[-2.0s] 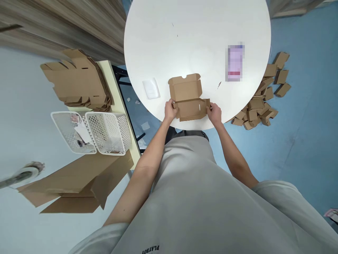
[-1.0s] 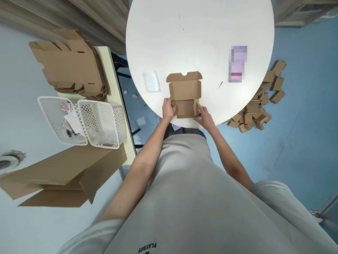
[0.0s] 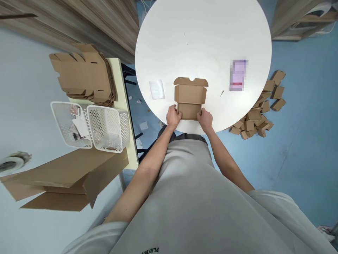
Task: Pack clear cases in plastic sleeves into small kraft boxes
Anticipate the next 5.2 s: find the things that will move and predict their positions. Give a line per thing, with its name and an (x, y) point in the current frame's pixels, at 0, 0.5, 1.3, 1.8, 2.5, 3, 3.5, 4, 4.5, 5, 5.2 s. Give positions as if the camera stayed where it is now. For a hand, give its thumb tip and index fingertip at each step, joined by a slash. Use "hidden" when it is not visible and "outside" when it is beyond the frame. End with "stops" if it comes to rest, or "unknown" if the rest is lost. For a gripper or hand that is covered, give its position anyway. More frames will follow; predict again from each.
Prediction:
small kraft mailer box: (190, 102) (191, 99) (191, 97) (191, 97) (188, 105) (190, 124) (190, 122) (190, 123) (187, 112) (186, 109) (185, 107)
white sleeve-wrapped packet: (157, 90) (157, 90) (181, 104) (189, 108) (188, 112) hidden hidden hidden hidden hidden hidden
left hand: (178, 113)/(178, 108) (172, 100)/(169, 99) (180, 109)/(173, 106) (187, 112)/(186, 107) (177, 106)/(178, 98) (181, 128)/(180, 117) (182, 127)/(180, 114) (179, 129)/(183, 118) (177, 114)/(175, 105) (177, 106)/(176, 108) (173, 106)/(174, 103)
right hand: (200, 113)/(199, 114) (199, 108)/(202, 113) (186, 108)/(187, 105) (192, 111)/(192, 111) (197, 106)/(199, 99) (200, 131)/(201, 115) (199, 128)/(200, 112) (203, 130)/(199, 117) (201, 112)/(199, 105) (197, 104)/(198, 105) (196, 105)/(196, 108)

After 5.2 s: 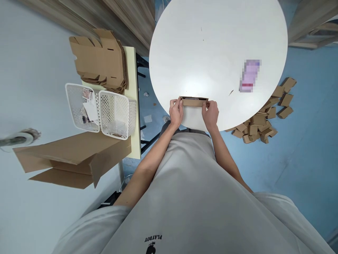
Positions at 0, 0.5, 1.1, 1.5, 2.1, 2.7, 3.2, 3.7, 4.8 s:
small kraft mailer box: (194, 102) (194, 103) (194, 105) (194, 106) (195, 106) (223, 102) (281, 119) hidden hidden
left hand: (182, 100)/(182, 97) (182, 101)/(182, 98) (183, 103)/(183, 100) (184, 105)/(183, 101) (184, 104)/(181, 102) (209, 101)/(209, 94) (248, 114)/(250, 112) (149, 118)/(150, 117) (100, 125)/(108, 118)
right hand: (205, 101)/(203, 104) (205, 102)/(203, 104) (206, 108)/(205, 110) (206, 110)/(204, 112) (204, 108)/(204, 111) (230, 110)/(225, 112) (253, 130)/(251, 131) (159, 103)/(160, 101) (104, 128)/(110, 125)

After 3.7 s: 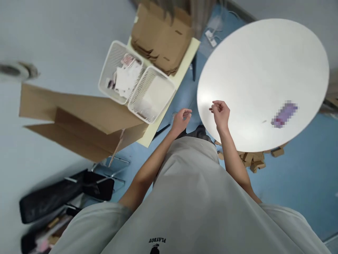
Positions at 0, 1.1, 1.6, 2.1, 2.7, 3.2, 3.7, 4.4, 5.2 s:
clear plastic case: hidden (147, 104) (151, 105) (153, 110) (144, 113) (159, 106) (194, 111) (230, 119) hidden
small pink patterned card: hidden (123, 57) (123, 57) (123, 57) (121, 57) (160, 105) (194, 111) (229, 120) hidden
left hand: (190, 114)/(191, 113) (148, 101)/(150, 97) (151, 112)/(154, 96) (145, 105)/(148, 101) (138, 108)/(143, 105) (151, 99)/(156, 94) (188, 105)/(196, 94) (216, 121)/(205, 105) (106, 178)/(101, 156)
right hand: (212, 105)/(212, 104) (148, 106)/(152, 104) (150, 108)/(154, 99) (122, 78)/(133, 78) (118, 66)/(125, 65) (152, 104)/(158, 103) (201, 112)/(200, 108) (229, 122)/(231, 121) unknown

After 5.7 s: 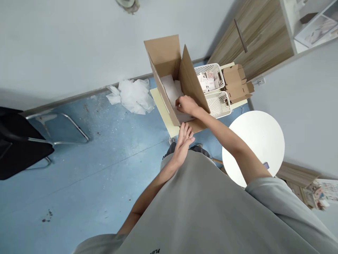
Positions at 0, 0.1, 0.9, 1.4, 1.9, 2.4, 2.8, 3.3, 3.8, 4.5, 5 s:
clear plastic case: hidden hidden (255, 158) (232, 152) (240, 145) (238, 145) hidden hidden hidden hidden hidden
white translucent wrapping sleeve: (174, 95) (186, 102) (283, 153) (251, 145) (246, 139) (253, 141) stops
left hand: (193, 137)/(183, 119) (197, 134)/(190, 117) (265, 144)/(263, 145) (237, 134)/(239, 134) (234, 132)/(232, 130) (239, 144)/(240, 141) (241, 146)/(241, 144) (237, 145)/(236, 143) (239, 146)/(238, 147) (239, 141)/(235, 141) (241, 147)/(242, 143)
right hand: (176, 109)/(176, 109) (186, 98)/(186, 98) (262, 160)/(255, 160) (231, 154)/(232, 151) (238, 148)/(240, 145) (235, 148)/(236, 144) (240, 148)/(238, 148) (242, 148)/(240, 147) (237, 152)/(236, 146) (241, 143)/(243, 144) (241, 148)/(238, 143)

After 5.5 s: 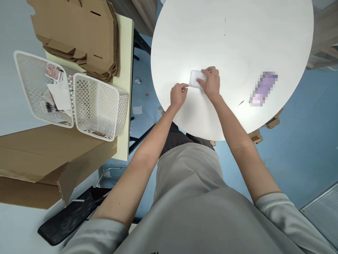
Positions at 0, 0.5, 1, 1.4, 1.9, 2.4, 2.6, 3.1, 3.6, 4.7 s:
small kraft mailer box: (77, 35) (77, 35) (66, 19) (61, 19) (179, 38) (213, 91) (211, 91) (212, 98) stops
left hand: (186, 88)/(189, 86) (131, 64)/(131, 56) (117, 56)/(115, 57) (101, 42)/(105, 52) (168, 89)/(182, 79) (188, 118)/(199, 116) (187, 117)/(199, 116) (192, 102)/(192, 90) (195, 107)/(193, 105) (190, 107)/(192, 108)
right hand: (195, 77)/(199, 70) (133, 62)/(140, 55) (108, 57)/(120, 55) (131, 64)/(140, 64) (223, 75)/(219, 63) (220, 99)/(224, 92) (217, 93)/(223, 85) (204, 119)/(217, 99) (204, 119)/(213, 102) (216, 113)/(213, 115)

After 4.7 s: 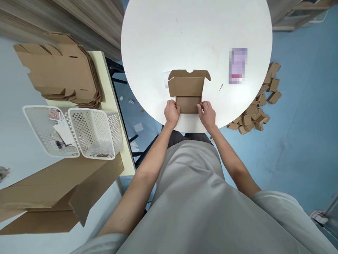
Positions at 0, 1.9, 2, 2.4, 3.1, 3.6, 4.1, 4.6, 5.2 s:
white translucent wrapping sleeve: (166, 80) (203, 98) (202, 99) (200, 101) hidden hidden hidden hidden hidden
small kraft mailer box: (189, 93) (209, 85) (209, 85) (209, 85) (201, 102) (198, 112) (197, 109) stops
left hand: (176, 107)/(177, 106) (204, 102)/(200, 99) (200, 100)/(199, 99) (198, 95)/(195, 95) (190, 100)/(193, 93) (186, 122)/(189, 107) (185, 110)/(185, 103) (185, 109)/(184, 101) (185, 108)/(181, 101)
right hand: (198, 104)/(198, 107) (201, 103)/(204, 99) (202, 103)/(203, 100) (206, 101)/(207, 104) (211, 110)/(212, 98) (207, 124)/(208, 110) (206, 111)/(207, 111) (209, 107)/(207, 116) (209, 108)/(207, 110)

